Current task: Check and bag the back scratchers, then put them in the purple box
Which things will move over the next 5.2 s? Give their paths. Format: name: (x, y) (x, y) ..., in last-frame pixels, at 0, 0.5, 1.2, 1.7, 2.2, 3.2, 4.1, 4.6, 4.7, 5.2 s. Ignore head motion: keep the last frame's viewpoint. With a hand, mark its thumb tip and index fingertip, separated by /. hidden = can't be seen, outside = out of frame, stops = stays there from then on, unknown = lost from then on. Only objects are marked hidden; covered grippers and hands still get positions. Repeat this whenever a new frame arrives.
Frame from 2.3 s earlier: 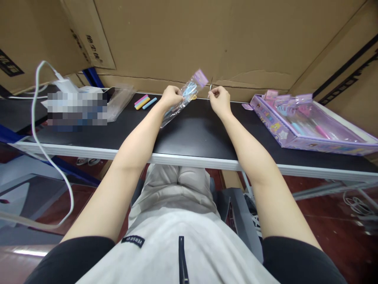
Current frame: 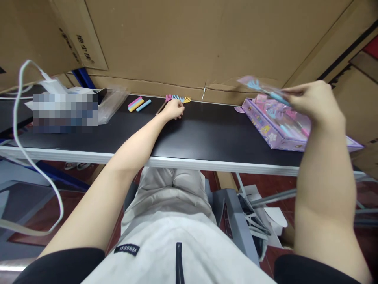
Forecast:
bagged blue back scratcher with purple label: (267, 91) (288, 121) hidden hidden hidden (279, 120) stops
blue telescopic back scratcher: hidden (167, 106) (167, 106) (167, 106) (167, 106) (167, 106) (167, 106) (164, 107) (166, 100) (186, 92)
light blue handle grip: (144, 106) (144, 106) (144, 106) (144, 106) (144, 106) (144, 106) (145, 102) (147, 102) (149, 98) (161, 99)
left hand: (184, 110)/(183, 110) (187, 116)/(188, 118) (188, 117)/(189, 118) (188, 115)/(189, 117) (189, 117)/(190, 119) (149, 106)/(145, 99) (147, 106)/(149, 104) (148, 107)/(148, 102) (149, 105)/(149, 98) (166, 100)/(167, 102)
right hand: (283, 99)/(283, 91) (303, 127)/(302, 118) unknown

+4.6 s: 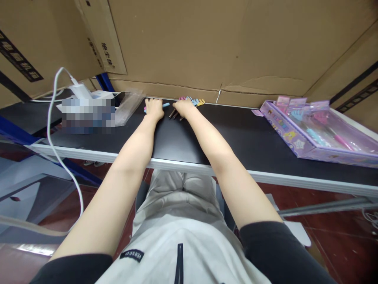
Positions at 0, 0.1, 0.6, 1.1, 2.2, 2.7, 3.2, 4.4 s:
blue telescopic back scratcher: (179, 110) (182, 103) (203, 96) (214, 113) (216, 113) (217, 112) (219, 110) (205, 116)
light blue handle grip: (164, 106) (166, 102) (179, 103) (187, 114) (188, 114) (189, 114) (195, 113) (196, 124)
left hand: (162, 110)/(163, 105) (163, 109)/(163, 102) (180, 104)/(181, 106) (189, 118)/(186, 118) (190, 116)/(186, 118) (191, 117)/(186, 119) (198, 115)/(191, 119) (204, 120)/(201, 123)
right hand: (180, 108)/(176, 110) (180, 108)/(175, 109) (197, 97)/(191, 98) (205, 115)/(201, 115) (204, 116)/(202, 114) (202, 116)/(201, 113) unknown

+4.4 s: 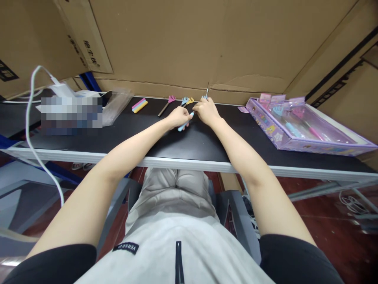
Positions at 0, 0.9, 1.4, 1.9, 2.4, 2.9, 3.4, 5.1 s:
blue telescopic back scratcher: (194, 113) (198, 116) (198, 116) (198, 116) (198, 116) (198, 116) (198, 114) (199, 92)
light blue handle grip: (186, 121) (198, 124) (198, 123) (198, 123) (198, 123) (198, 123) (191, 120) (162, 101)
left hand: (192, 117)/(189, 120) (198, 121)/(195, 122) (174, 102)/(175, 101) (158, 109)/(157, 106) (158, 111)/(158, 106) (187, 104)/(190, 93) (193, 122)/(195, 123) (169, 101)/(166, 103)
right hand: (195, 110)/(191, 113) (201, 113)/(194, 112) (214, 107)/(211, 101) (215, 115)/(215, 111) (215, 114)/(215, 111) (220, 105)/(220, 102) (215, 105)/(215, 102) (240, 69)/(233, 85)

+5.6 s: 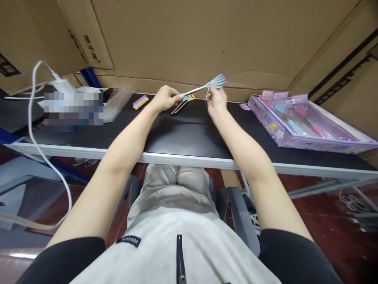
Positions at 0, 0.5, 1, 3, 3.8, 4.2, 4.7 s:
blue telescopic back scratcher: (194, 91) (199, 84) (198, 86) (204, 100) (202, 112) stops
light blue handle grip: (177, 98) (163, 90) (159, 90) hidden (201, 119) stops
left hand: (179, 98)/(176, 101) (169, 92)/(167, 96) (164, 91)/(160, 95) unknown
right hand: (222, 70)/(215, 84) (232, 75)/(229, 81) (239, 81)/(235, 83) (212, 80)/(214, 88) (200, 107)/(201, 109) (208, 108)/(209, 106) (212, 113)/(211, 109)

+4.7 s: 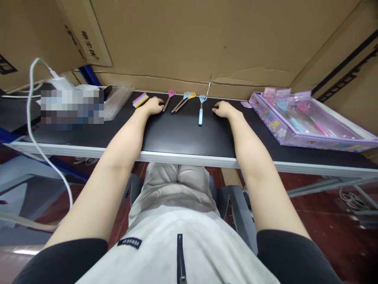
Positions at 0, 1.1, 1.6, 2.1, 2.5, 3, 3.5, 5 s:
long clear plastic bag: (117, 103) (117, 103) (124, 92) (133, 78) (142, 63) (158, 82) (163, 91) (167, 94)
left hand: (162, 107)/(164, 103) (132, 88)/(109, 85) unknown
right hand: (212, 111)/(212, 108) (213, 111)/(212, 109) (213, 111)/(212, 108) (213, 110)/(212, 108) (209, 97)/(209, 97) (192, 104)/(194, 99) (195, 105)/(195, 101) (197, 101)/(196, 98)

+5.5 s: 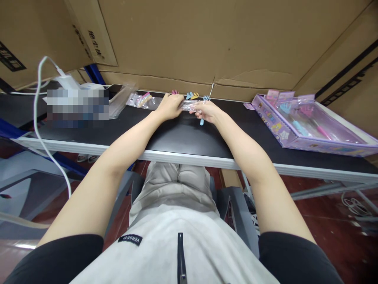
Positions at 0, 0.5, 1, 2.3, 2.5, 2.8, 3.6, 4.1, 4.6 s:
blue telescopic back scratcher: (204, 113) (204, 111) (206, 111) (207, 107) (208, 106) (205, 105) (181, 108) (173, 105) (184, 92)
light blue handle grip: (202, 121) (202, 118) (213, 118) (222, 104) (224, 102) (220, 101) (194, 106) (187, 107) (196, 107)
long clear plastic bag: (162, 103) (151, 103) (149, 104) (148, 104) (148, 104) (149, 105) (159, 108) (166, 105) (181, 89)
left hand: (183, 113)/(185, 105) (170, 109)/(172, 108) (166, 108)/(169, 108) (169, 111)/(170, 108) (170, 110)/(171, 109) (172, 112)/(172, 107) (177, 113)/(178, 111) (177, 109)/(179, 108) (196, 102)/(200, 102)
right hand: (187, 106)/(190, 106) (197, 109)/(202, 108) (208, 119)/(211, 117) (216, 107)/(221, 105) (218, 105)/(222, 103) (214, 104)/(218, 101) (192, 111)/(191, 105) (186, 112)/(194, 109) (194, 115)/(200, 115)

